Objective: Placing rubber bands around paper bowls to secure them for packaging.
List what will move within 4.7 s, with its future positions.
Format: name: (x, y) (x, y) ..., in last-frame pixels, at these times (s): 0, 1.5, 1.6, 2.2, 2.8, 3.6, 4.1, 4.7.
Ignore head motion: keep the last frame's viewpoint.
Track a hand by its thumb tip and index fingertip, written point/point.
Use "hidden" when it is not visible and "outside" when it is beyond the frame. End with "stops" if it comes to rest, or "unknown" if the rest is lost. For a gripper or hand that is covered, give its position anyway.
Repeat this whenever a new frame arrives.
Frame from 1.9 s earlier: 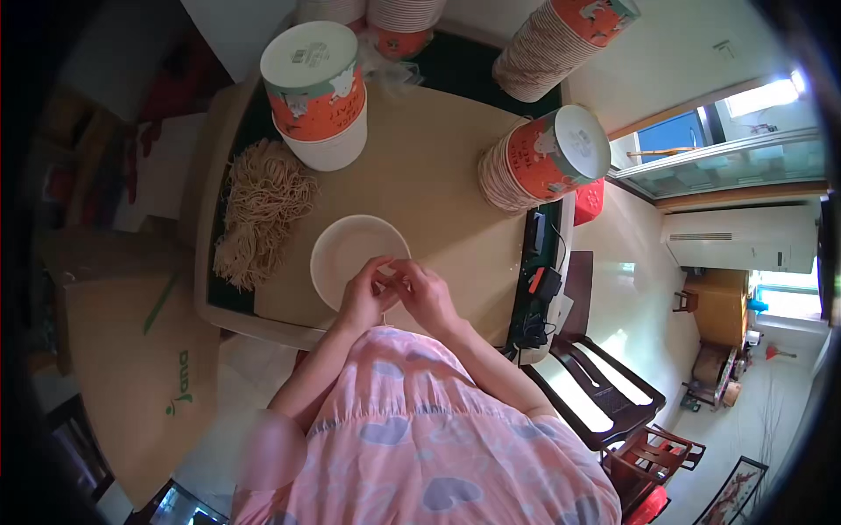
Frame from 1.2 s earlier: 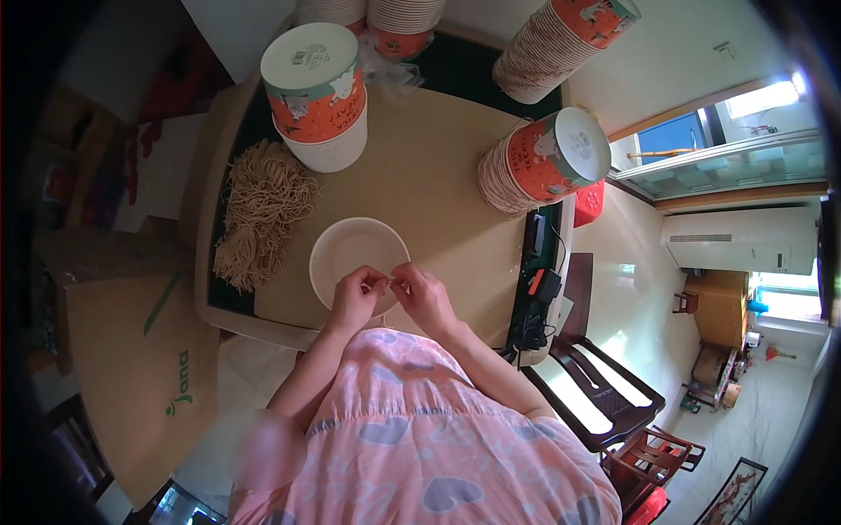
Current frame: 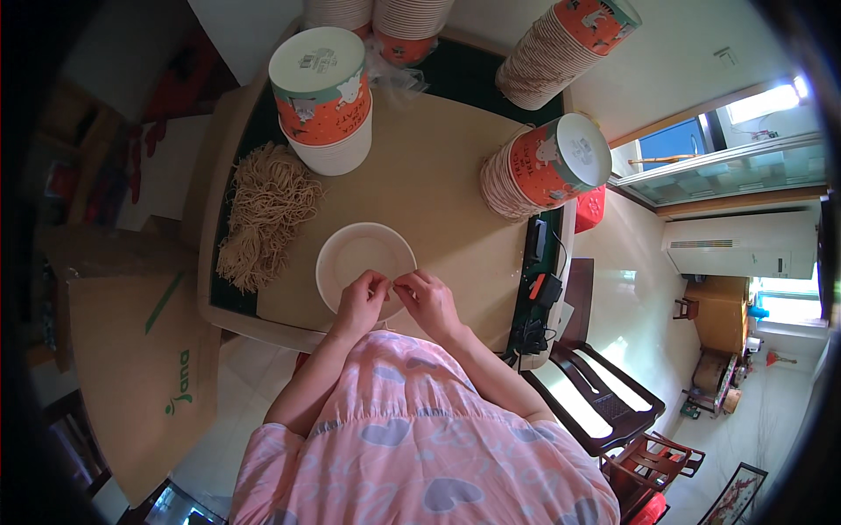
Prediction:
orange printed paper bucket: (365, 269) (366, 270) (365, 270) (365, 269) (366, 270) (366, 275) (370, 271) (404, 256)
piece of tan twine: (392, 285) (390, 286) (390, 286) (389, 286) (398, 289) (412, 309) (424, 308) (400, 254)
left hand: (385, 283)/(384, 286) (385, 273)/(386, 279) (385, 273)/(386, 278) (385, 272)/(386, 277) (395, 292)/(395, 295) (412, 319)/(407, 321) (422, 332)/(425, 327) (363, 283)/(377, 274)

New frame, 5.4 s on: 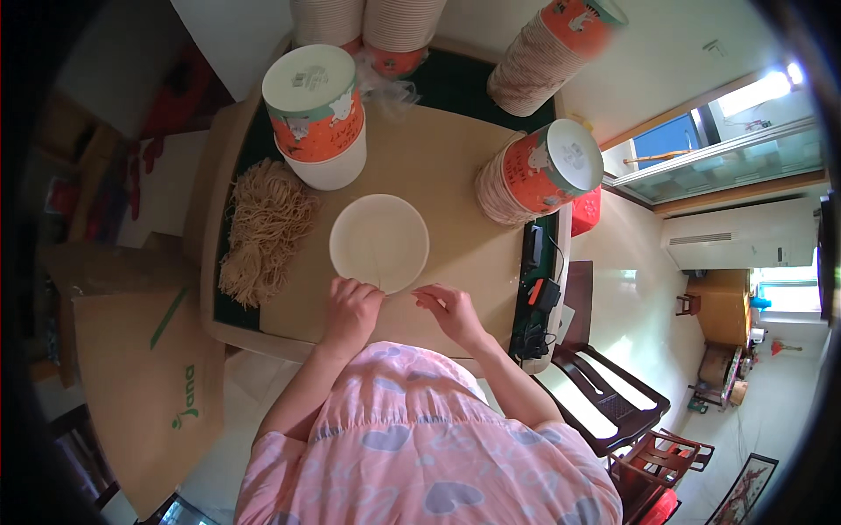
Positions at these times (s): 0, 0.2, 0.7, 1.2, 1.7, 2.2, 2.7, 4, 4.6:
orange printed paper bucket: (378, 244) (360, 242) (364, 252) (364, 252) (364, 252) (371, 250) (379, 263) (385, 265) (388, 267)
piece of tan twine: (392, 291) (388, 292) (393, 299) (380, 277) (406, 292) (355, 265) (360, 271) stops
left hand: (377, 299)/(379, 297) (373, 297)/(374, 294) (381, 318)/(383, 314) (419, 280)/(416, 283) (404, 274)/(399, 271) (384, 284)/(391, 267) (387, 291)/(392, 273) (396, 293)/(403, 278) (397, 293)/(405, 274)
right hand: (421, 301)/(419, 297) (441, 299)/(432, 306) (458, 269)/(454, 281) (435, 289)/(440, 281) (428, 282)/(430, 280) (414, 282)/(414, 273) (412, 285)/(412, 277) (420, 288)/(423, 279) (419, 289)/(424, 279)

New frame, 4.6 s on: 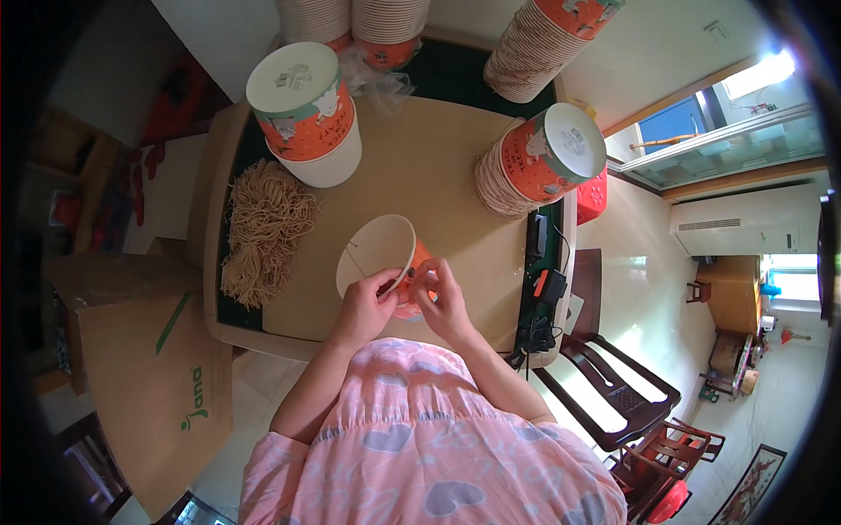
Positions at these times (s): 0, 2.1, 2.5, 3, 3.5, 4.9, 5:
orange printed paper bucket: (384, 264) (386, 287) (387, 287) (390, 280) (385, 282) (373, 284) (373, 285)
piece of tan twine: (361, 272) (360, 302) (361, 305) (368, 289) (365, 299) (358, 297) (358, 297)
left hand: (395, 290)/(403, 271) (412, 295)/(410, 296) (414, 294)/(416, 284) (427, 291)/(423, 290) (419, 284)/(421, 285) (421, 304)/(420, 303) (421, 305)/(420, 304)
right hand: (417, 285)/(422, 275) (428, 301)/(426, 286) (429, 300)/(430, 288) (433, 301)/(433, 295) (434, 310)/(433, 304) (431, 291)/(430, 294) (432, 291)/(429, 294)

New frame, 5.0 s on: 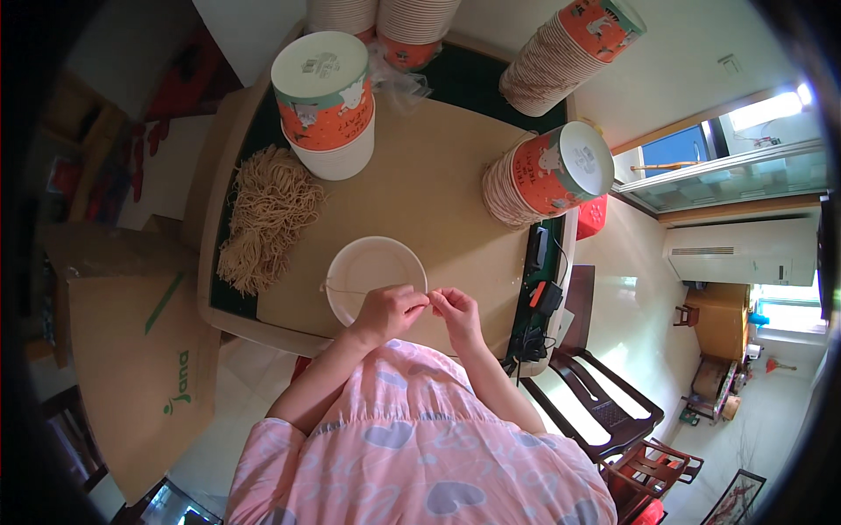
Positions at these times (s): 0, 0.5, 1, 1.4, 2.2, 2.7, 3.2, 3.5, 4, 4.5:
piece of tan twine: (359, 293) (356, 297) (352, 296) (350, 298) (343, 299) (340, 298) stops
left hand: (422, 306)/(421, 305) (418, 303)/(416, 300) (412, 294)/(409, 292) (412, 297)/(408, 292) (397, 293)/(394, 291) (390, 292)/(389, 291) (387, 292)/(387, 291) (389, 293)/(389, 291) (399, 298)/(398, 293) (388, 290)/(388, 286)
right hand: (432, 293)/(429, 295) (426, 300)/(423, 295) (422, 294)/(419, 294) (422, 293)/(418, 295) (409, 301)/(412, 290) (407, 299)/(405, 294) (408, 296)/(403, 289) (406, 298)/(405, 290) (410, 299)/(412, 287) (404, 297)/(407, 292)

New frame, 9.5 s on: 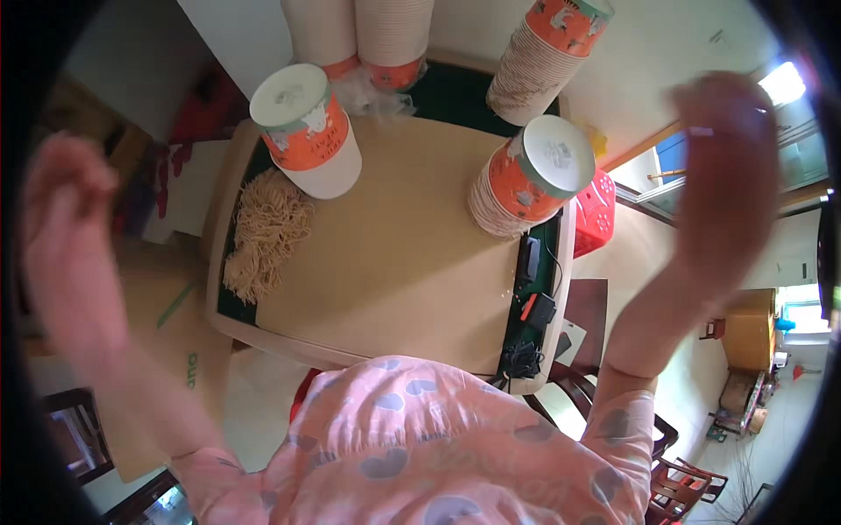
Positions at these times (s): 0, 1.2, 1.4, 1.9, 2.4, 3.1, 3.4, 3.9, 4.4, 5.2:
orange printed paper bucket: (300, 115) (299, 110) (297, 110) (297, 105) (297, 106) (277, 75) (262, 169) (390, 302) (402, 271) (385, 262)
left hand: (116, 156)/(126, 132) (258, 115)/(260, 102) (257, 113)/(259, 102) (255, 105)/(259, 97) (255, 106)/(259, 98) (209, 84)/(214, 70) (184, 167)/(192, 159) (320, 286)/(323, 294) (266, 210)/(264, 207) (290, 333)/(289, 330)
right hand: (628, 111)/(612, 91) (358, 143)/(357, 147) (354, 146)/(353, 152) (354, 148)/(352, 151) (355, 149)/(352, 154) (354, 153)/(353, 158) (354, 187)/(369, 154) (431, 300)/(431, 269) (442, 282)/(453, 255) (315, 322)/(307, 329)

